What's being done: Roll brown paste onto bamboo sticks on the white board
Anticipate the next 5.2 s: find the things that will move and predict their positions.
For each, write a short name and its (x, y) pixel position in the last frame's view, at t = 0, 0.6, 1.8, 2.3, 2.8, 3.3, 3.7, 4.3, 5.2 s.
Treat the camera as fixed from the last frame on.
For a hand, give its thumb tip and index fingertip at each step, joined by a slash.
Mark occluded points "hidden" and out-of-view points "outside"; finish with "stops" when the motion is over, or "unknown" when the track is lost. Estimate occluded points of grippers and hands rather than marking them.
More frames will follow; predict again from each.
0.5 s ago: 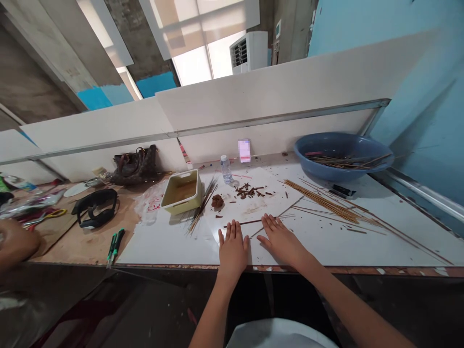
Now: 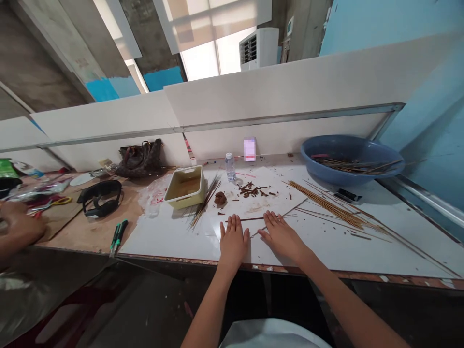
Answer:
left hand: (245, 228)/(239, 215) (243, 224)/(237, 211) (242, 226)/(237, 214) (242, 226)/(235, 215) (256, 232)/(251, 216) (255, 229)/(252, 214) (252, 227)/(249, 213) (251, 229)/(248, 215) (251, 230)/(245, 216)

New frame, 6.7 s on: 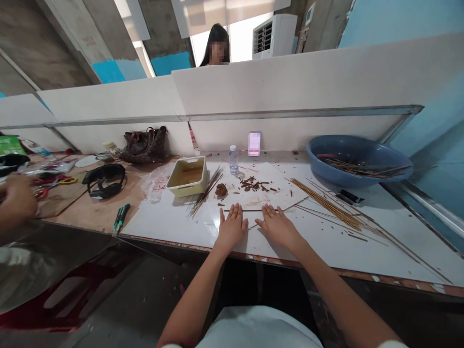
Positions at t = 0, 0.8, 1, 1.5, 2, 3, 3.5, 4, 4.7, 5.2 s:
left hand: (245, 218)/(242, 206) (243, 220)/(240, 207) (242, 214)/(239, 203) (242, 216)/(237, 204) (240, 218)/(236, 205) (238, 218)/(233, 206) (237, 216)/(233, 204) (235, 219)/(231, 207) (235, 228)/(231, 214) (227, 208)/(221, 195)

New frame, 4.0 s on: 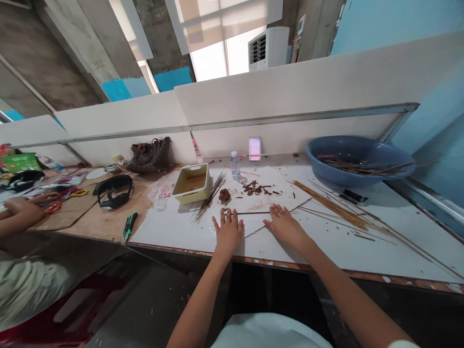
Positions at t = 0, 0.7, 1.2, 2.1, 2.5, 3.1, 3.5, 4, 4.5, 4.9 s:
bamboo stick coated in brown paste: (254, 213) (257, 215) (257, 216) (261, 218) (259, 216) (259, 221) (258, 219) stops
left hand: (240, 223)/(235, 212) (240, 233)/(235, 219) (231, 213)/(225, 201) (258, 232)/(257, 216) (256, 226)/(254, 212) (255, 229)/(252, 216) (254, 228)/(250, 215) (252, 226)/(247, 214) (250, 227)/(245, 214) (249, 226)/(243, 214)
right hand: (265, 223)/(269, 209) (266, 226)/(272, 212) (265, 227)/(271, 212) (256, 231)/(262, 216) (257, 227)/(263, 212) (260, 234)/(265, 217) stops

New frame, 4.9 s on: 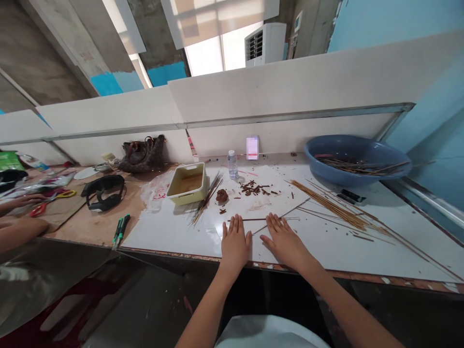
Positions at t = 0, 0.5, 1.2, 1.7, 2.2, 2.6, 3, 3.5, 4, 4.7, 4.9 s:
left hand: (247, 226)/(241, 213) (245, 226)/(240, 212) (245, 225)/(239, 213) (243, 227)/(239, 214) (241, 229)/(237, 215) (240, 228)/(236, 214) (240, 226)/(236, 213) (239, 228)/(234, 214) stops

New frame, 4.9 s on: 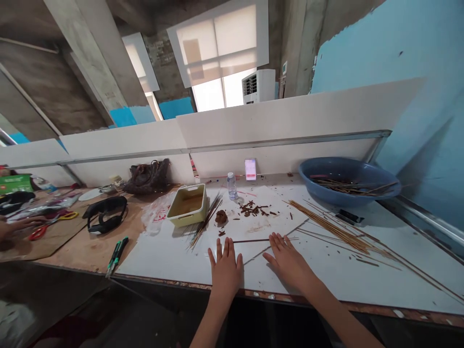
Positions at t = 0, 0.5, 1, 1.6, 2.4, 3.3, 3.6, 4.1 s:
left hand: (236, 253)/(233, 238) (238, 253)/(233, 238) (246, 257)/(241, 239) (249, 245)/(246, 232) (250, 251)/(245, 237) (247, 248)/(241, 235) stops
right hand: (263, 252)/(265, 236) (265, 252)/(266, 236) (266, 256)/(270, 236) (266, 245)/(268, 229) (266, 250)/(270, 232) (266, 243)/(269, 229) (268, 249)/(272, 232) (267, 248)/(271, 231)

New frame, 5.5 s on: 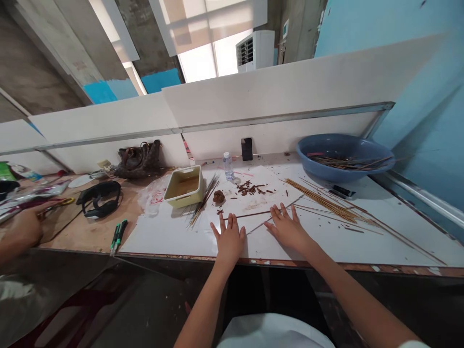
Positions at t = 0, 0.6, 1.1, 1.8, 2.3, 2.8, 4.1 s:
left hand: (241, 226)/(235, 214) (240, 222)/(234, 211) (251, 228)/(246, 212) (248, 225)/(246, 211) (249, 224)/(245, 211) (257, 230)/(255, 213) (250, 228)/(250, 212)
right hand: (266, 222)/(268, 207) (265, 218)/(267, 206) (254, 231)/(257, 215) (250, 223)/(255, 210) (253, 225)/(256, 211) (247, 228)/(251, 213) (252, 225)/(253, 210)

